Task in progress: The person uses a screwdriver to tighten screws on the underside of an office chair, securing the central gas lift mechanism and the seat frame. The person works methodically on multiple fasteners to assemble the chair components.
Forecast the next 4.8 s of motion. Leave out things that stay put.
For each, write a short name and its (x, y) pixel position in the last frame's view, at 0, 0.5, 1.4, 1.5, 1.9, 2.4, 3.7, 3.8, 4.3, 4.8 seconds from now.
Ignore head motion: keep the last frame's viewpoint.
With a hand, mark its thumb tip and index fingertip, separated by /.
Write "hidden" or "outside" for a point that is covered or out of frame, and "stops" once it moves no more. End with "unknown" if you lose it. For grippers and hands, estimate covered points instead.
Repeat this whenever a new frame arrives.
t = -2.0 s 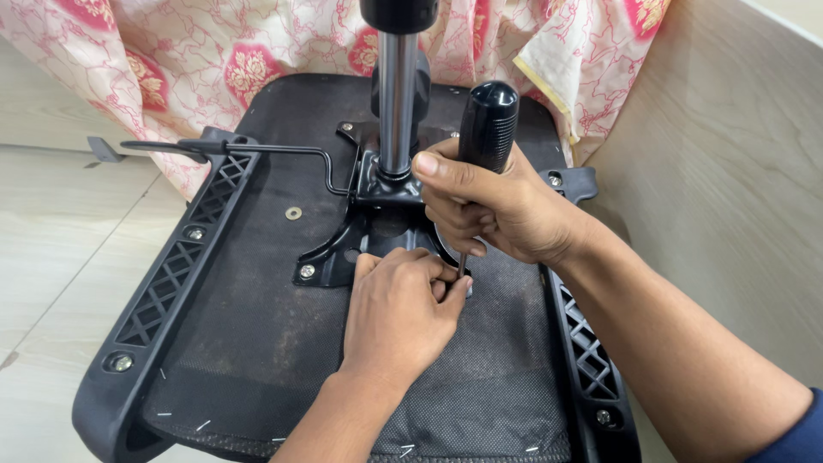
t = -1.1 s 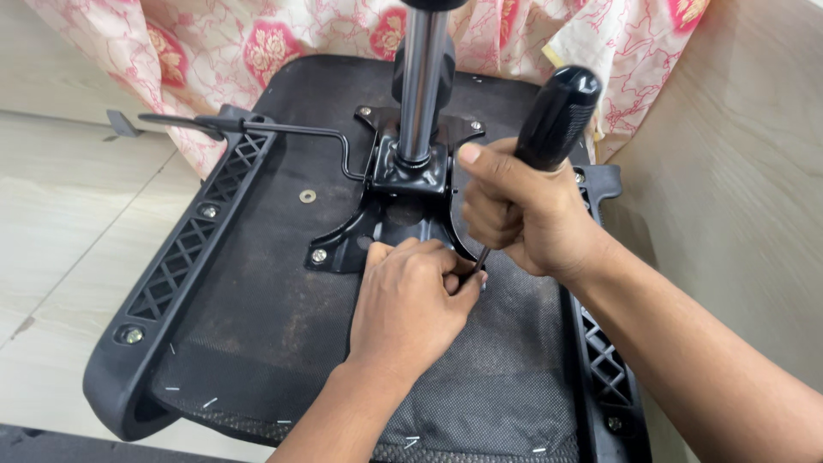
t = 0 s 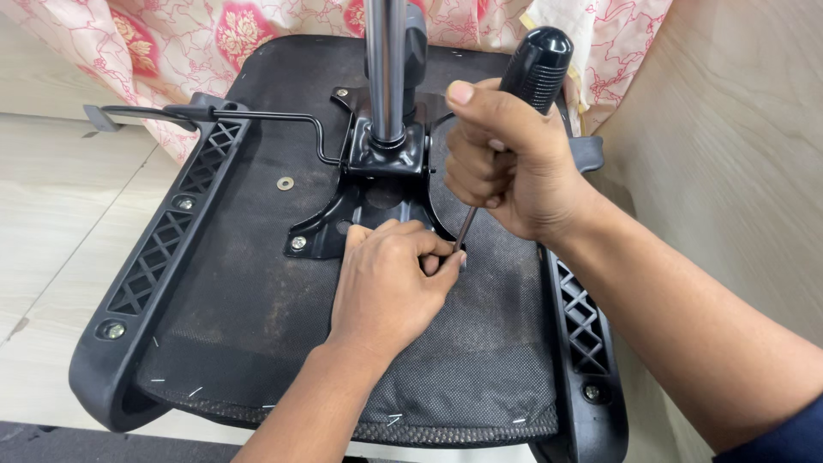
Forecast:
black-handled screwdriver: (512, 129) (506, 136) (472, 130) (478, 132) (494, 136) (487, 131) (499, 145) (494, 145) (467, 139) (458, 139)
left hand: (462, 260)/(448, 267) (464, 267)/(444, 267) (461, 259)/(447, 261) (459, 260)/(445, 262) (461, 259)/(445, 261) (463, 253)/(444, 247) stops
right hand: (465, 91)/(512, 147) (455, 76)/(486, 153) (424, 82)/(476, 125) (428, 75)/(477, 127) (451, 74)/(488, 128) (430, 63)/(472, 126) (475, 34)/(504, 109) (466, 40)/(501, 107) (409, 85)/(463, 136) (407, 80)/(451, 133)

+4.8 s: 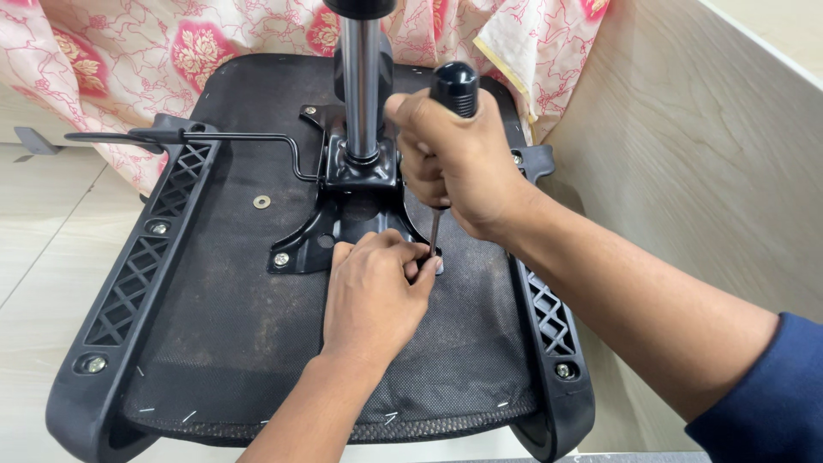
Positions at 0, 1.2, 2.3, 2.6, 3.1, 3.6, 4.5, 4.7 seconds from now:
black-handled screwdriver: (446, 154) (450, 161) (444, 166) (482, 168) (474, 169) (455, 167) (459, 170) (448, 172)
right hand: (399, 102)/(439, 149) (402, 94)/(440, 143) (392, 118)/(436, 156) (457, 89)/(486, 140) (448, 103)/(462, 156) (412, 96)/(442, 168) (422, 105)/(455, 155) (397, 108)/(437, 159)

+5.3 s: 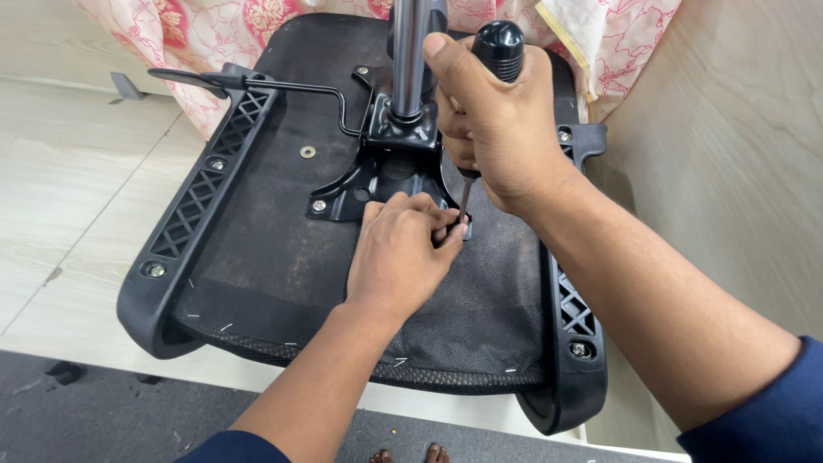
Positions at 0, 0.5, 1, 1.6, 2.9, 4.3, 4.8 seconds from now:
black-handled screwdriver: (481, 122) (484, 125) (504, 119) (509, 114) (582, 189) (410, 149) (370, 130)
left hand: (464, 230)/(446, 244) (466, 231)/(444, 249) (464, 232)/(456, 223) (464, 230)/(456, 223) (435, 250)/(431, 228) (337, 228)/(331, 221) (327, 229)/(325, 211)
right hand: (436, 45)/(469, 111) (445, 36)/(460, 112) (487, 32)/(490, 69) (499, 20)/(524, 80) (589, 106)/(587, 168) (425, 63)/(435, 106) (363, 41)/(384, 84)

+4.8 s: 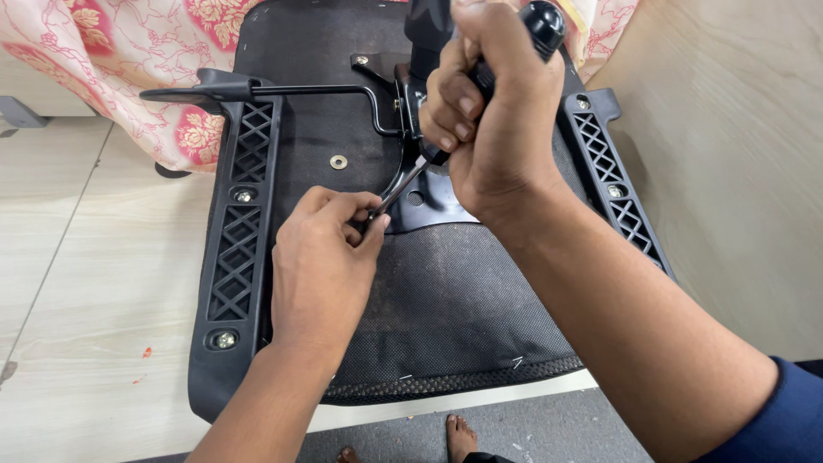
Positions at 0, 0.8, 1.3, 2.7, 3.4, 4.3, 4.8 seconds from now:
black-handled screwdriver: (465, 113) (443, 96) (418, 91) (382, 81) (385, 87) (425, 79) (399, 72)
left hand: (383, 224)/(373, 205) (372, 211)/(363, 207) (376, 210)/(361, 211) (372, 214)/(358, 214) (377, 211)/(357, 215) (376, 212)/(365, 207) (378, 208)/(361, 208)
right hand: (464, 15)/(483, 61) outside/(457, 43) outside/(415, 52) (338, 74)/(347, 40) (363, 98)/(370, 58) (410, 107)/(408, 59) (387, 134)/(377, 95)

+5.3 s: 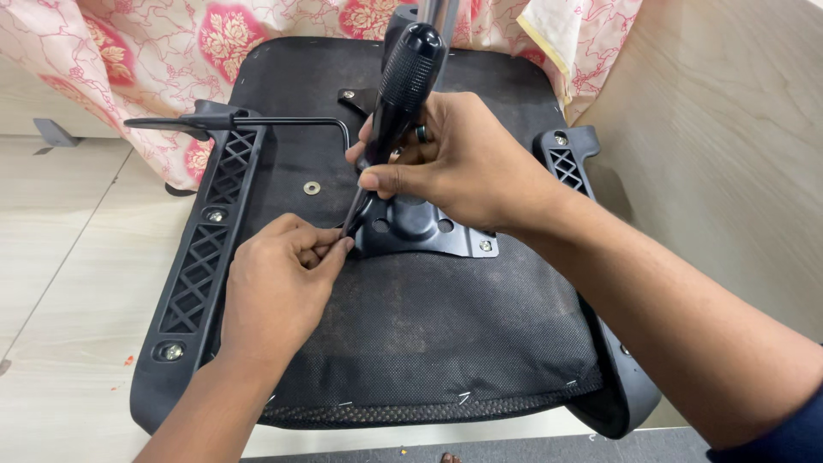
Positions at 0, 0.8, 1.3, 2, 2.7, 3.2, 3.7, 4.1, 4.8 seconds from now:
black-handled screwdriver: (390, 126) (335, 128) (340, 130) (335, 145) (391, 125) (490, 173) (545, 178) (547, 183) (557, 174)
left hand: (345, 246)/(339, 239) (354, 241)/(336, 235) (352, 238)/(335, 234) (350, 240)/(338, 238) (364, 237)/(345, 245) (383, 230)/(375, 223) (426, 228)/(422, 227) (436, 231)/(433, 223) (481, 271)/(485, 259)
right hand: (363, 182)/(362, 149) (337, 189)/(327, 158) (336, 187)/(343, 159) (309, 208)/(316, 163) (372, 158)/(367, 137) (479, 171)/(477, 163) (548, 164)/(548, 163) (548, 171)/(546, 169) (542, 165)/(534, 177)

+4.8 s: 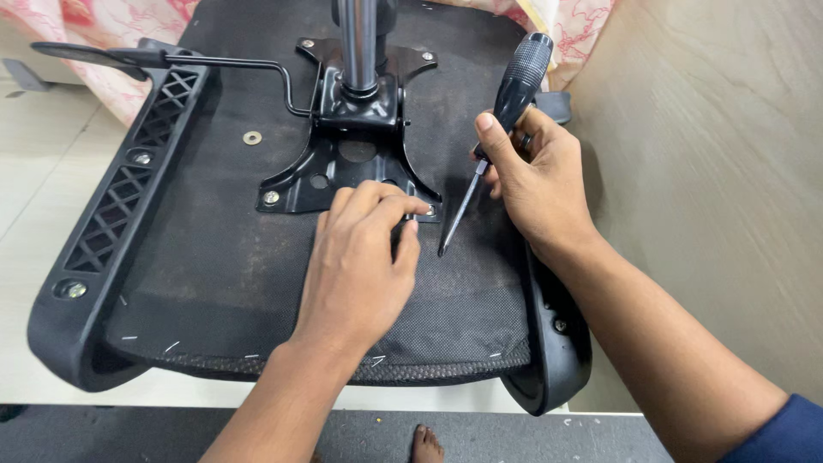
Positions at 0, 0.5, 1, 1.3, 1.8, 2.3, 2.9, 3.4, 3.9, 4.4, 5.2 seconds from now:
black-handled screwdriver: (502, 129) (526, 108) (571, 182) (574, 173) (577, 173) (579, 179) (518, 93) (474, 55) outside outside outside
black office chair: (341, 188) (341, 188) (334, 198) (338, 194) (343, 198) (345, 201) (336, 204) stops
left hand: (413, 227)/(421, 216) (478, 210)/(472, 188) (546, 249)/(519, 199) (564, 251)/(526, 201) (560, 243)/(531, 189) (554, 225)/(532, 190) (511, 190)/(509, 183) (517, 184)/(491, 157) (517, 147)/(488, 124) (477, 109)/(461, 103) (452, 106)/(425, 107)
right hand: (484, 117)/(481, 133) (509, 93)/(500, 122) (559, 164)/(545, 186) (570, 163)/(547, 178) (571, 163)/(545, 176) (571, 171)/(548, 191) (511, 91)/(510, 105) (464, 67)/(500, 49) (525, 16)/outside outside outside

